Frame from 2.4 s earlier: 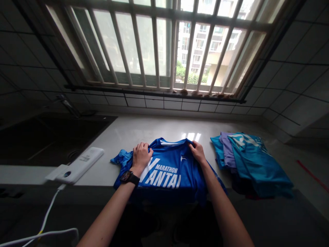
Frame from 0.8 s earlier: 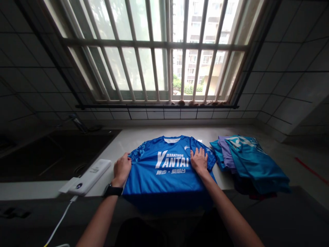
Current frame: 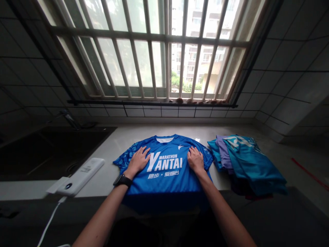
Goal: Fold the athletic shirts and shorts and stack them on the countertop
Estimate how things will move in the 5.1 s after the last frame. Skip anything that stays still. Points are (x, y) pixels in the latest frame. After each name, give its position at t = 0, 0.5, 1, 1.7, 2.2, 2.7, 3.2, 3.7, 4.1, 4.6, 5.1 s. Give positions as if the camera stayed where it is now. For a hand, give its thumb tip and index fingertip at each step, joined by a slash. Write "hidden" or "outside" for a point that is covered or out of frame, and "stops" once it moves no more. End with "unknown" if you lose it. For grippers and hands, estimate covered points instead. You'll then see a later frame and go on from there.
left hand: (150, 155)/(150, 149) (150, 153)/(150, 148) (150, 153)/(151, 148) (150, 154)/(150, 148) (150, 154)/(151, 148) (150, 154)/(151, 148) (151, 154)/(151, 148) (149, 154)/(150, 148) (126, 160)/(118, 159) (132, 143)/(125, 145) (158, 163)/(154, 163)
right hand: (189, 153)/(186, 149) (208, 148)/(206, 147) (190, 139)/(190, 138) (174, 160)/(177, 155) (178, 160)/(178, 163) (177, 154)/(175, 152) (174, 152)/(177, 144) stops

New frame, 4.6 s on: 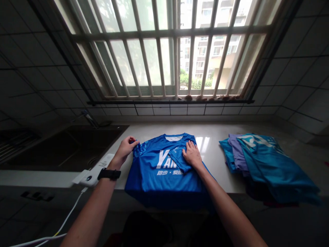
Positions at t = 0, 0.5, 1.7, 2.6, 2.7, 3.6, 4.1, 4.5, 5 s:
blue Yantai marathon shirt: (169, 170) (173, 170) (173, 169) (172, 170) (173, 170) (173, 170) (173, 170) (174, 170) (172, 163)
left hand: (142, 141)/(136, 142) (167, 160)/(163, 160) (165, 154)/(167, 151) (164, 153)/(166, 151) (164, 154)/(167, 151) (164, 153)/(166, 151) (157, 147)/(153, 142) (158, 141)/(158, 142) (157, 127)/(155, 130)
right hand: (183, 149)/(187, 142) (183, 149)/(187, 142) (183, 149)/(186, 142) (187, 147)/(185, 147) (187, 147)/(184, 146) (188, 148)/(184, 146) (190, 144)/(192, 138) (190, 143)/(191, 142) (184, 139)/(184, 135)

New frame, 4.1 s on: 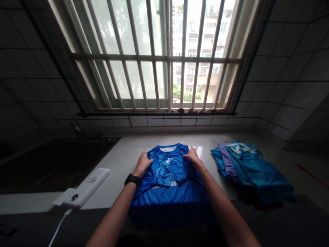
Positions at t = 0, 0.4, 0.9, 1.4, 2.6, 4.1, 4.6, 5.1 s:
blue Yantai marathon shirt: (169, 182) (169, 182) (168, 174) (168, 181) (170, 182) (169, 182) (168, 179) (178, 174)
left hand: (151, 159)/(148, 153) (153, 152)/(153, 153) (153, 138)/(151, 141) (139, 184)/(139, 189) (137, 194)/(138, 196) (142, 187)/(143, 179) (137, 192)/(144, 185) (158, 189)/(158, 181)
right hand: (184, 154)/(186, 148) (184, 153)/(185, 151) (178, 149)/(179, 145) (196, 190)/(195, 185) unknown

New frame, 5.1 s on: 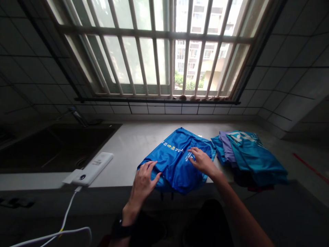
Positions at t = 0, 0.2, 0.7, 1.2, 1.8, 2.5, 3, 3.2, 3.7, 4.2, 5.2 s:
blue Yantai marathon shirt: (178, 159) (179, 159) (183, 160) (180, 163) (186, 161) (184, 161) (182, 159) (176, 158) (179, 163) (181, 159) (172, 158)
left hand: (159, 172)/(159, 165) (150, 169)/(152, 167) (154, 188)/(160, 174) (145, 187)/(153, 183) (161, 147)/(156, 140) (170, 164)/(171, 157) (171, 166)/(170, 159) (179, 172)/(171, 163) (164, 184)/(172, 171) (161, 159)/(166, 156) (178, 167)/(173, 156)
right hand: (190, 159)/(186, 150) (195, 185)/(188, 178) (211, 193)/(200, 180) (195, 188)/(186, 181) (211, 147)/(208, 139) (196, 154)/(196, 144) (198, 162)/(194, 155) (193, 152)/(188, 147) (195, 191)/(189, 177) (202, 158)/(198, 151) (187, 157)/(186, 150)

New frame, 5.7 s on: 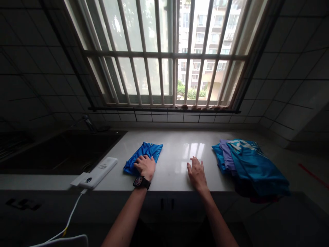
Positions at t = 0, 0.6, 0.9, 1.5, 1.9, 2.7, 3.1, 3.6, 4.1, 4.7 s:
teal shirt with white print: (256, 165) (256, 165) (256, 165) (256, 165) (256, 165) (256, 165) (256, 165) (255, 164) (242, 161) (173, 160)
right hand: (189, 164)/(188, 161) (188, 165)/(187, 161) (187, 164)/(186, 162) (187, 163)/(186, 164) (188, 163)/(187, 164) (187, 163)/(186, 164) (186, 163)/(186, 163) (239, 158)/(247, 158) (235, 127)/(236, 132) (194, 148)/(193, 149)

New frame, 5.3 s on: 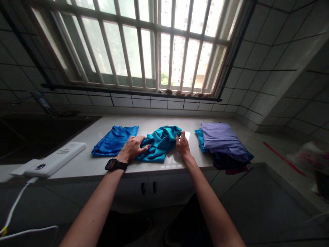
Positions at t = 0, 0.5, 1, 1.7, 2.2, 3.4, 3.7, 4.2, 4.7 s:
left hand: (148, 145)/(147, 142) (140, 137)/(140, 137) (144, 140)/(143, 133) (141, 136)/(139, 135) (142, 141)/(143, 140) (143, 140)/(142, 143) stops
right hand: (177, 136)/(176, 134) (188, 133)/(188, 129) (175, 141)/(173, 140) (188, 134)/(189, 134) (181, 137)/(181, 134) stops

